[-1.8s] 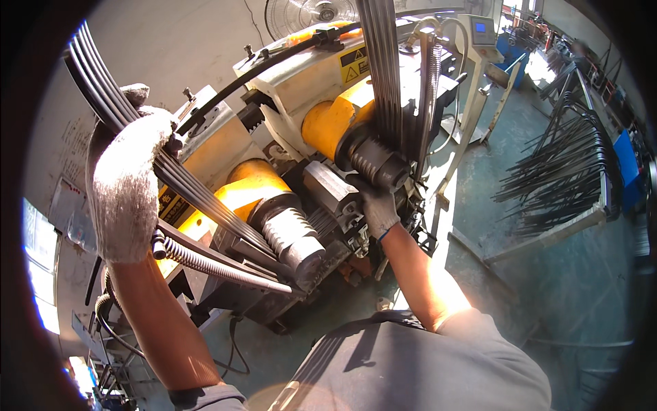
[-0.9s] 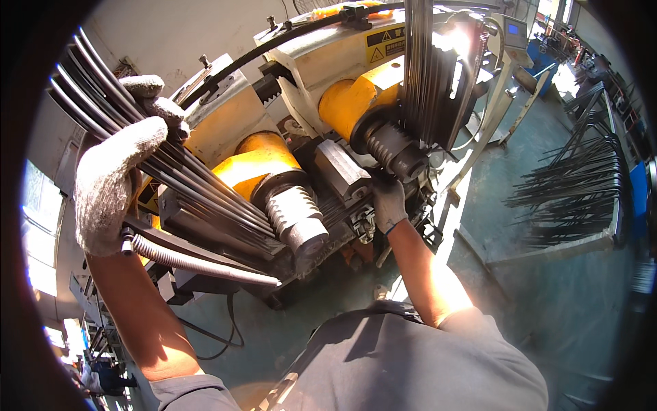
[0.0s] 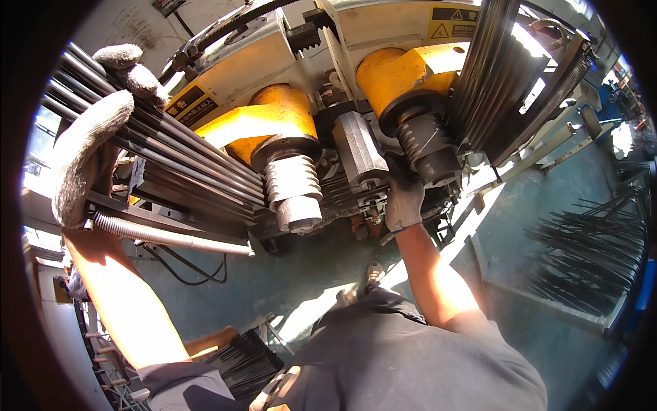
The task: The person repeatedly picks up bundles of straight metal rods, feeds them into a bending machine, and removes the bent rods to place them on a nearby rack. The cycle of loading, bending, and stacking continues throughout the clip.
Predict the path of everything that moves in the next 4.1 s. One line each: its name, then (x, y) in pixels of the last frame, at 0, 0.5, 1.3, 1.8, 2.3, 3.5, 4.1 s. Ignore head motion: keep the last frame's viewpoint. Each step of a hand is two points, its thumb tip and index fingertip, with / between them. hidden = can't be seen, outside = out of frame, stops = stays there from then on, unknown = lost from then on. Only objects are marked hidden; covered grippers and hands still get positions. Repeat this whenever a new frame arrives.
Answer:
bundle of dark metal rods: (341, 199) (355, 206) (599, 363) (626, 294) (638, 264) hidden hidden
left hand: (121, 95)/(133, 72) (109, 114)/(116, 78) (431, 349)/(441, 345) (597, 315)/(596, 301) (605, 323)/(609, 304) outside outside
right hand: (387, 170)/(385, 154) (389, 167)/(394, 154) (606, 343)/(606, 342) (628, 297)/(638, 285) (640, 265)/(647, 255) (518, 315)/(518, 314) (334, 374)/(325, 361)

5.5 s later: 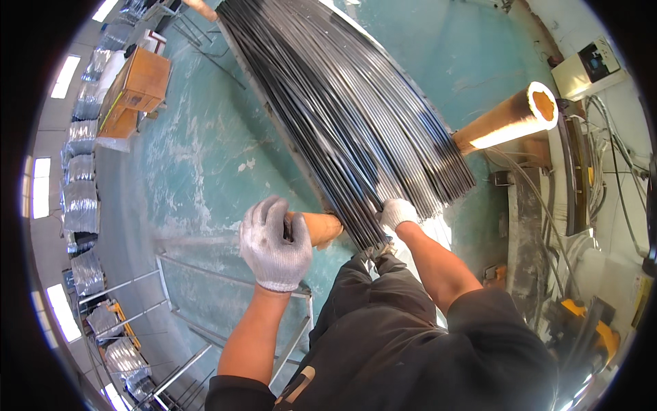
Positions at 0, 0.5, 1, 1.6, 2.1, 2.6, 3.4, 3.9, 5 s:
bundle of dark metal rods: (323, 128) (334, 120) (355, 187) (455, 282) (555, 357) (578, 352) (573, 342) (571, 352) (571, 353)
left hand: (292, 218)/(285, 206) (382, 267)/(385, 262) (372, 180)/(384, 185) (462, 192)/(461, 197) (609, 315)/(614, 308) (630, 222)/(628, 230) (616, 196)/(614, 201) (616, 228)/(612, 236) (613, 248)/(608, 256)
right hand: (376, 216)/(387, 211) (408, 221)/(423, 221) (470, 349)/(477, 348) (491, 398)/(490, 397) (520, 389)/(523, 384) (544, 400)/(549, 395) (561, 383)/(563, 379) stops

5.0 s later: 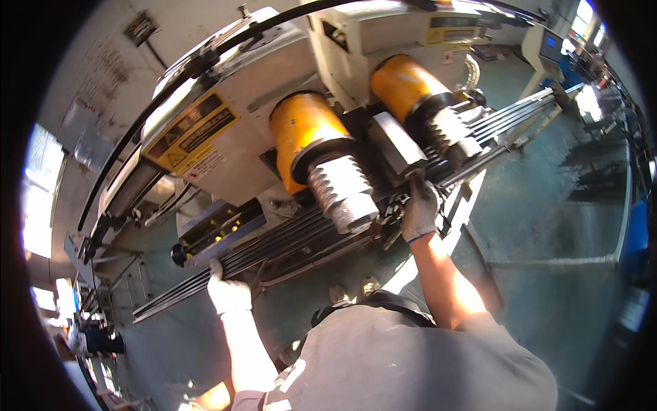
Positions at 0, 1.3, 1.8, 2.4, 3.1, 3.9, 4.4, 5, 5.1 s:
bundle of dark metal rods: (359, 206) (289, 238) (299, 231) (381, 200) (375, 230) (395, 187) (382, 185) (381, 184) (400, 185)
left hand: (210, 259)/(223, 249) (136, 316)/(139, 306) (134, 313)/(137, 302) (131, 319)/(137, 304) (220, 300)/(229, 287) (191, 293)/(195, 298) (145, 275)/(155, 259) (88, 164)/(87, 142) (105, 122)/(103, 97)
right hand: (417, 170)/(405, 180) (402, 290)/(402, 296) (393, 298)/(393, 303) (382, 284)/(386, 289) (409, 249)/(414, 247) (433, 189)/(419, 185) (429, 159)/(415, 157) (407, 146)/(406, 134) (409, 149)/(410, 135)

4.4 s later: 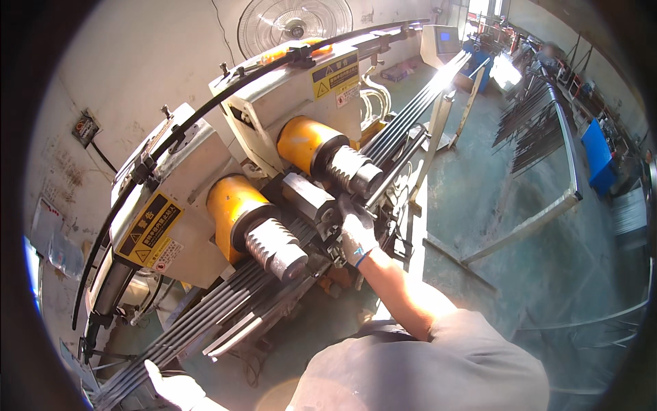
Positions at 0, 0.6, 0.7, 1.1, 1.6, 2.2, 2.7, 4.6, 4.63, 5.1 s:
bundle of dark metal rods: (313, 231) (305, 231) (321, 226) (307, 230) (312, 229) (306, 230) (314, 231) (387, 253) (402, 255) (588, 232)
left hand: (144, 359)/(149, 344) (80, 258)/(74, 241) (89, 224)/(81, 204) (146, 136)/(137, 116) (144, 131)/(152, 128) (144, 144)/(148, 138) (116, 129)/(131, 119) (103, 299)/(84, 257) (117, 344)/(89, 298) (415, 337)/(420, 326)
right hand: (346, 195)/(336, 198) (324, 192)/(321, 182) (327, 194)/(325, 181) (324, 192)/(324, 182) (322, 196)/(323, 185) (324, 205)/(317, 191) (323, 203)/(315, 191) (375, 223)/(372, 220) (385, 231)/(383, 227) (579, 210)/(579, 211)

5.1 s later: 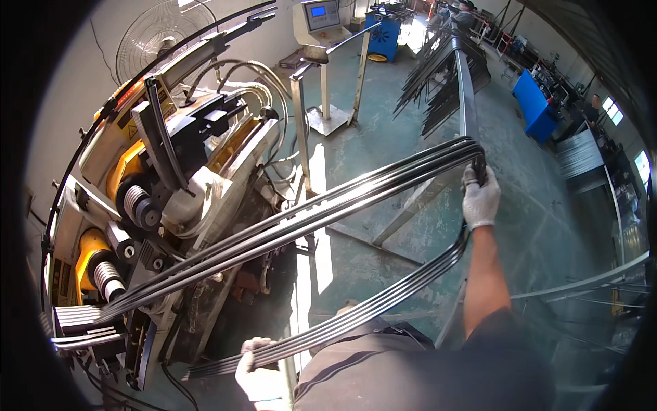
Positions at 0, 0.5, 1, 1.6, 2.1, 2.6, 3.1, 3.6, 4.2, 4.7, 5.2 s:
bundle of dark metal rods: hidden hidden hidden hidden hidden outside outside outside outside (174, 385) (138, 334)
left hand: (241, 358)/(245, 346) (325, 290)/(322, 285) outside outside outside outside outside outside unknown

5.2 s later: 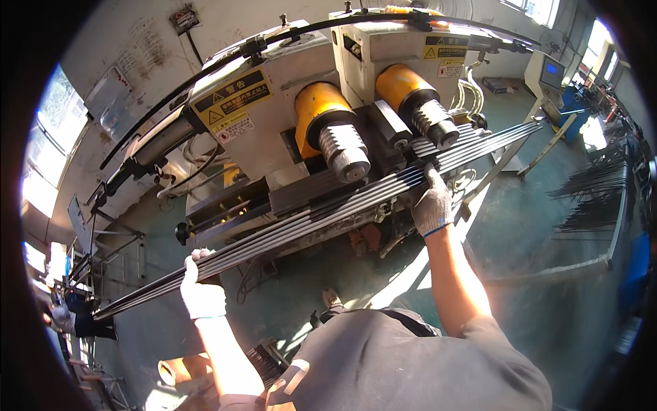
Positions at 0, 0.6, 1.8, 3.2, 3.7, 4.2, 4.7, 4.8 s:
bundle of dark metal rods: (334, 214) (351, 183) (345, 184) (366, 179) (381, 217) (370, 218) (358, 189) (357, 186)
left hand: (188, 256)/(195, 257) (188, 224)/(196, 215) (228, 218)/(236, 212) (127, 271)/(135, 262) (211, 271)/(222, 264) (244, 247)/(256, 246) (270, 249)/(271, 238) (258, 241)/(260, 233)
right hand: (432, 168)/(423, 163) (417, 152)/(408, 151) (422, 186)/(424, 182) (373, 268)/(376, 275) (397, 262)/(402, 265) (379, 255)/(391, 259) (283, 217)/(289, 216) (281, 214)/(287, 210)

